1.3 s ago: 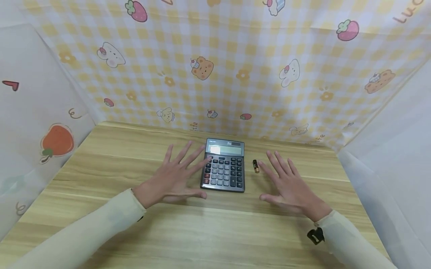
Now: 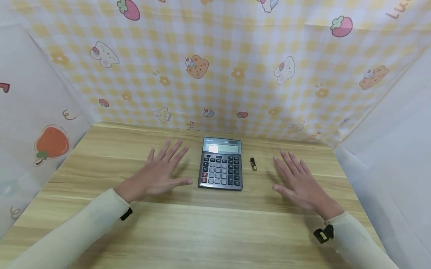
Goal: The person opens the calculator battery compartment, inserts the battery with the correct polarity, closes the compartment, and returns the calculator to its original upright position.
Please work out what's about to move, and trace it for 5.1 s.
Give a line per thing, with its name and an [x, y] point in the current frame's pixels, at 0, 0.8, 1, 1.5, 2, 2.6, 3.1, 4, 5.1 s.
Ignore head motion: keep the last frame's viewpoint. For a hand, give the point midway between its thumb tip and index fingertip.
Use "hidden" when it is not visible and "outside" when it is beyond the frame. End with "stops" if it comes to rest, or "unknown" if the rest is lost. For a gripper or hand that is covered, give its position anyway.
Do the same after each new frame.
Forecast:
left hand: [186, 162] [183, 152] [185, 153] [192, 158] [197, 167] [198, 172] [199, 173] [200, 172] [200, 177]
right hand: [272, 172] [277, 149] [270, 147] [254, 146] [246, 145] [239, 141] stops

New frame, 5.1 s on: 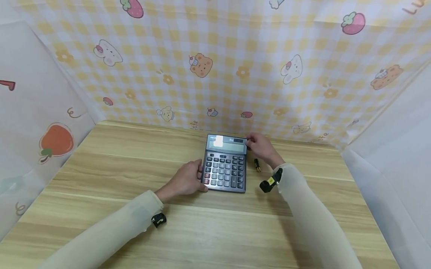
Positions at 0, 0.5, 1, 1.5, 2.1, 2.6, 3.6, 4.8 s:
gray and black desktop calculator: [225, 164] [226, 163] [226, 163] [224, 161] [222, 156] [221, 153] stops
left hand: [202, 178] [203, 180] [203, 181] [200, 180] [197, 173] [195, 171] [195, 168] [196, 167]

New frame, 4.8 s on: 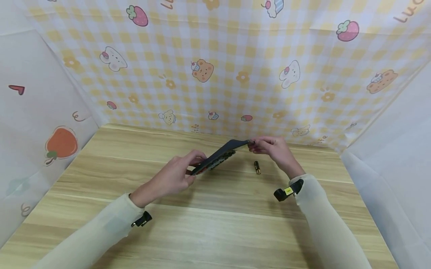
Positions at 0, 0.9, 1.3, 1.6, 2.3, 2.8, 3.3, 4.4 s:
gray and black desktop calculator: [220, 155] [222, 162] [220, 165] [220, 169] [219, 173] stops
small black battery cover: hidden hidden [236, 159] [236, 164] [236, 170] stops
left hand: [198, 169] [194, 173] [191, 175] stops
right hand: [250, 141] [246, 147] [244, 151] [244, 155] [241, 160] [241, 163] stops

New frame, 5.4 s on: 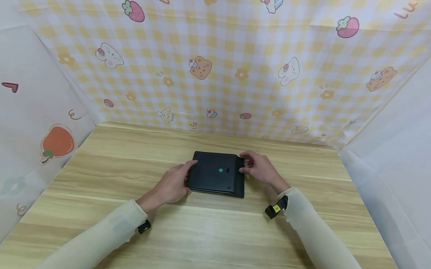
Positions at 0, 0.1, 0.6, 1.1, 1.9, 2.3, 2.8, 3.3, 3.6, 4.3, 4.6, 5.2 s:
left hand: [190, 177] [190, 177] [189, 177] [194, 175] [210, 172] stops
right hand: [238, 163] [238, 163] [238, 163] [238, 161] [226, 171] [224, 173] [223, 172] [224, 172] [224, 172] [224, 172] [224, 171] [224, 175]

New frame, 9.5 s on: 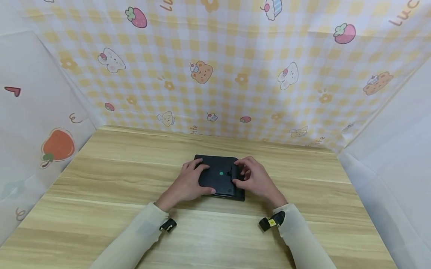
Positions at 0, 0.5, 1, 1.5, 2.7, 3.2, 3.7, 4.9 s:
small black battery cover: [236, 173] [239, 172] [240, 172] [245, 170] [254, 172] [262, 174] [268, 174] [274, 177]
right hand: [231, 173] [234, 173] [236, 173] [242, 172] [251, 174] [260, 175] [266, 176] [272, 179]

